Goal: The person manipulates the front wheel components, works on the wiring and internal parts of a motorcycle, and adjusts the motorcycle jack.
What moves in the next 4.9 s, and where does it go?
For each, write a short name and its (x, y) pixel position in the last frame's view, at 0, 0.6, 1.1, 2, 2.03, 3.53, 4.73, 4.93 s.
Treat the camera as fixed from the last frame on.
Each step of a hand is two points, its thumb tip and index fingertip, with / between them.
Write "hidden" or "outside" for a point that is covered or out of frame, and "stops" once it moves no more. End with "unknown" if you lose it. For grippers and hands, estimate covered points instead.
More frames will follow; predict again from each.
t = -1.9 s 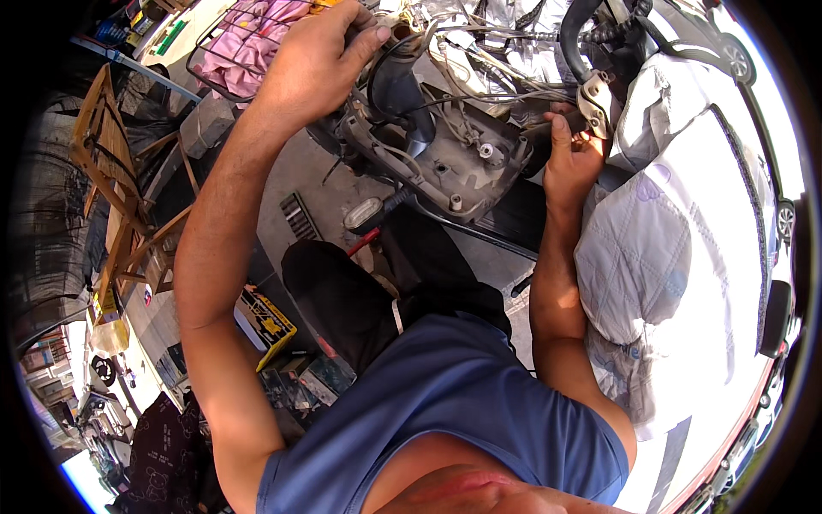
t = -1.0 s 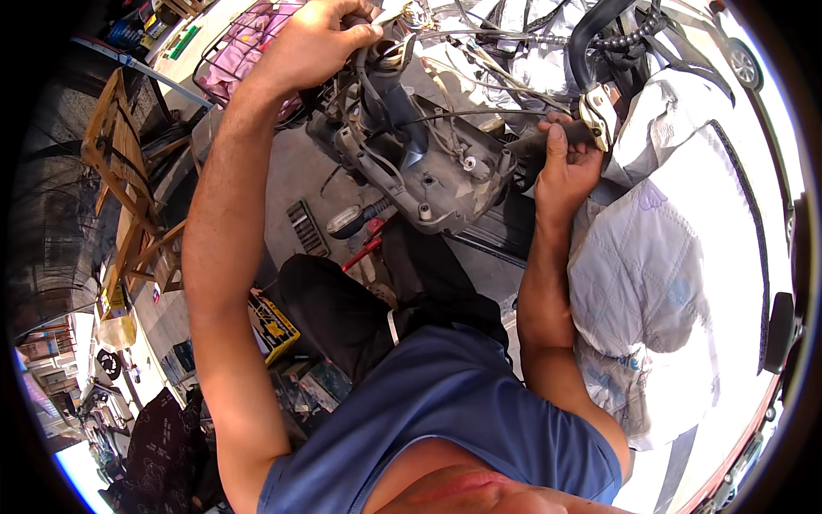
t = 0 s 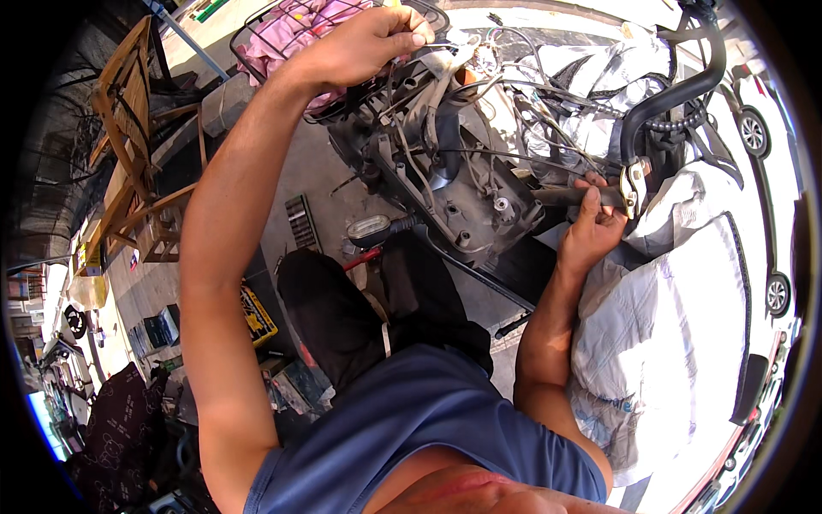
black handlebar with metal stem: (633, 176) (633, 177) (625, 177) (622, 147) (621, 143) (624, 187) (651, 200) (647, 197)
pale quilted scooter cover: (661, 315) (664, 311) (663, 299) (665, 294) (663, 294) (659, 316) (655, 345) (646, 344)
wiring harness with connectors: (488, 67) (487, 68) (493, 75) (487, 74) (488, 69) (515, 73) (540, 85) (530, 100)
left hand: (424, 37)/(427, 44) (413, 65)/(414, 53) (445, 78)/(436, 50) (452, 95)/(442, 58) (454, 89)/(443, 51) (493, 44)/(487, 45) (461, 65)/(466, 64) (464, 64)/(476, 61)
right hand: (593, 188)/(605, 179) (593, 190)/(603, 180) (588, 190)/(606, 178) (579, 168)/(592, 159) (578, 167)/(591, 158) (582, 203)/(597, 193) (606, 204)/(613, 201) (602, 198)/(609, 194)

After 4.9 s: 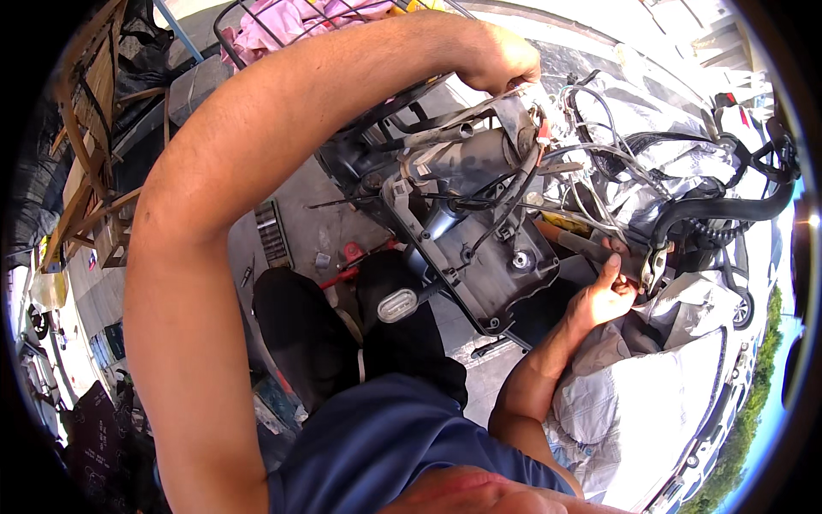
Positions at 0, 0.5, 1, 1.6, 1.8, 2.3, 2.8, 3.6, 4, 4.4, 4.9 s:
black handlebar with metal stem: (656, 257) (632, 257) (617, 231) (596, 204) (592, 197) (601, 163) (607, 202) (572, 237) (582, 190) (567, 204) (547, 248)
pale quilted scooter cover: (640, 392) (631, 379) (627, 352) (625, 324) (622, 321) (642, 305) (635, 315) (610, 333) (600, 340) (592, 359) (524, 400)
wiring harness with connectors: (559, 141) (548, 113) (536, 106) (517, 99) (514, 92) (531, 93) (577, 148) (570, 231) (553, 248) stops
grey plastic scooter panel: (488, 263) (488, 263) (488, 263) (488, 263) (488, 263) (488, 263) (497, 275) (503, 304) (488, 288) stops
left hand: (497, 89)/(510, 87) (574, 94)/(572, 96) (556, 78)/(544, 59) (492, 138)/(491, 86) (484, 124)/(484, 83) (516, 123)/(519, 117) (568, 196)/(589, 166) (575, 248)/(596, 208) (633, 302)/(634, 257) (683, 359)/(711, 311) (629, 406)/(648, 406)
right hand: (614, 254)/(618, 247) (603, 260)/(622, 250) (597, 254)/(616, 242) (592, 250)/(602, 242) (592, 246)/(603, 237) (602, 226)/(610, 216) (601, 252)/(609, 244) (559, 282)/(566, 273) (547, 290)/(571, 275) (563, 301)/(577, 295) (517, 306)/(525, 297)

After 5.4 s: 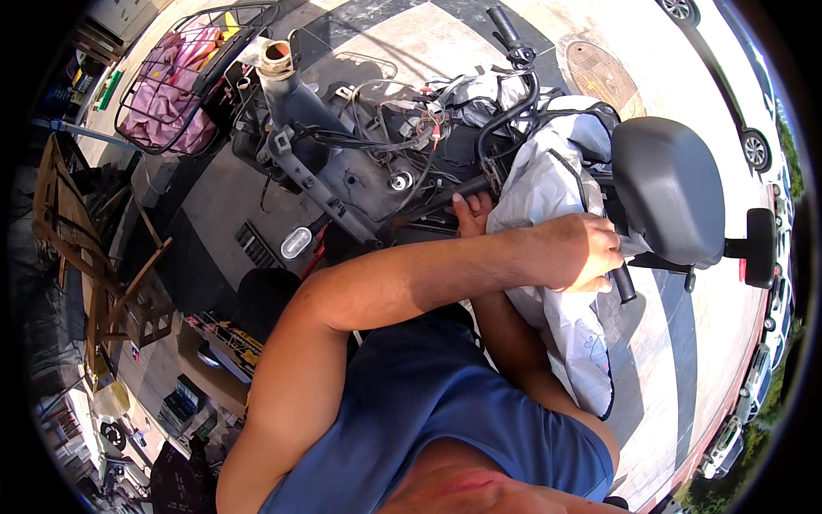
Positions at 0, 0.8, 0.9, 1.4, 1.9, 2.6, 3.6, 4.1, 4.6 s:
black handlebar with metal stem: (485, 152) (500, 99) stops
black wire basket with pink cloth: (177, 87) (177, 87) (177, 87) (177, 87) (177, 87) (177, 87) (177, 87) (174, 29) (179, 47)
metal steering lock nut: (275, 54) (275, 54) (275, 54) (275, 54) (275, 54) (275, 54) (275, 54) (286, 58) (296, 63)
left hand: (601, 290)/(607, 265) (279, 55)/(273, 28) (287, 61)/(288, 35) (310, 66)/(297, 27) (236, 291)/(231, 291) outside (148, 111)/(142, 115) (170, 123)/(164, 105) (193, 133)/(216, 98)
right hand: (452, 199)/(458, 192) (401, 166)/(414, 127) (358, 103)/(375, 53) (314, 40)/(320, 16) (304, 79)/(282, 29) (306, 94)/(313, 53) (290, 93)/(301, 43) (273, 107)/(298, 72) (298, 85)/(334, 66)

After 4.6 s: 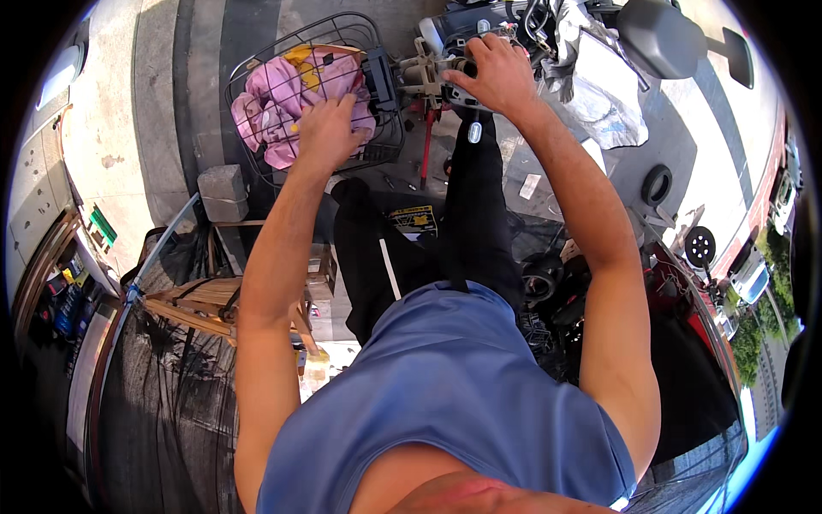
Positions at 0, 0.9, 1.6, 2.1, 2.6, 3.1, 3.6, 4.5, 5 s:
left hand: (364, 134)/(351, 103) (353, 131)/(343, 115) (353, 129)/(341, 111) stops
right hand: (456, 73)/(468, 52) (457, 85)/(461, 56) (456, 84)/(461, 57) (458, 80)/(450, 59) (449, 80)/(450, 58) (453, 82)/(444, 57) (457, 81)/(447, 60) (460, 79)/(449, 65) (459, 84)/(450, 51)

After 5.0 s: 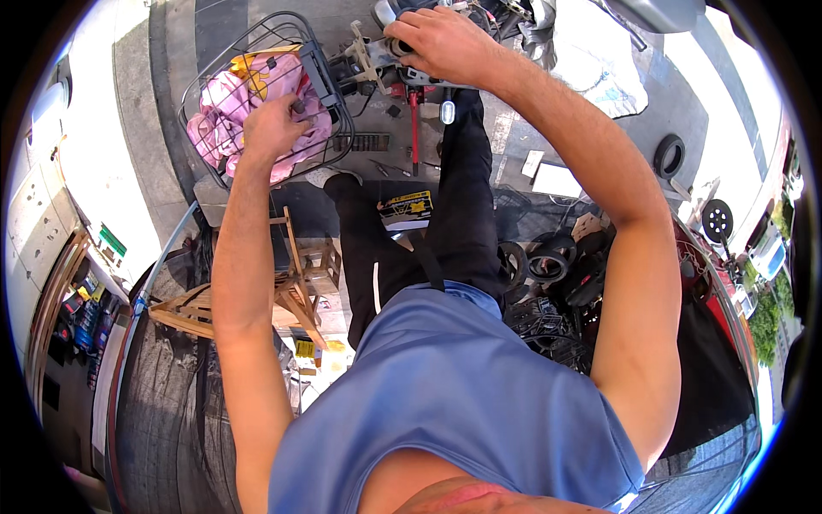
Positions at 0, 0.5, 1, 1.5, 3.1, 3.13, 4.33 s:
black wire basket with pink cloth: (261, 105) (259, 106) (260, 105) (259, 113) (241, 161) (242, 162) (254, 165)
metal steering lock nut: (402, 46) (404, 46) (425, 74) hidden hidden hidden (385, 30)
left hand: (307, 125)/(296, 109) (308, 124)/(297, 109) (310, 124)/(296, 112) (312, 114)/(292, 113) (249, 156)/(241, 158) (250, 155)/(242, 158) (398, 74)/(397, 35)
right hand: (408, 58)/(391, 24) (406, 57)/(387, 27) (419, 70)/(415, 69) (369, 68)/(379, 73) (409, 200)/(406, 195) (400, 201)/(397, 195) (449, 87)/(453, 54)

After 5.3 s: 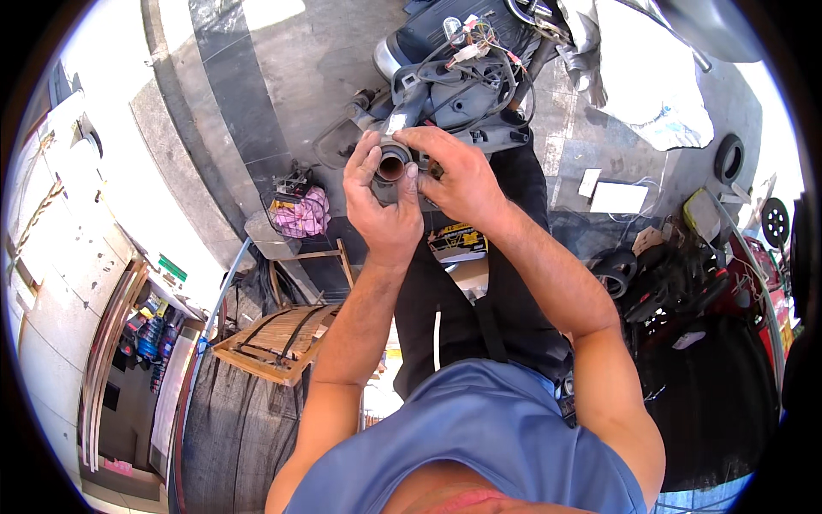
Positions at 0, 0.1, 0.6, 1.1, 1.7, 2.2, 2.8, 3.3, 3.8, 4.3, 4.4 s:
metal steering lock nut: (392, 164) (391, 166) (382, 180) (382, 180) (382, 180) (382, 180) (382, 180) (382, 180) hidden hidden hidden
left hand: (413, 166)/(379, 151) (421, 157)/(380, 150) (340, 290)/(316, 283) (307, 350)/(294, 339) (285, 359)/(279, 348) (240, 379)/(245, 367) (180, 327)/(188, 324) (205, 201)/(212, 196) (256, 206)/(253, 204) (285, 186)/(291, 190) (285, 186)/(291, 189)
right hand: (413, 175)/(403, 137) (422, 169)/(407, 133) (397, 166)/(418, 148) (461, 99)/(464, 67) (439, 170)/(430, 130) (366, 394)/(378, 363) (301, 417)/(304, 392) (375, 364)/(376, 349) (399, 294)/(397, 279) (411, 175)/(411, 173) (411, 159)/(415, 159)

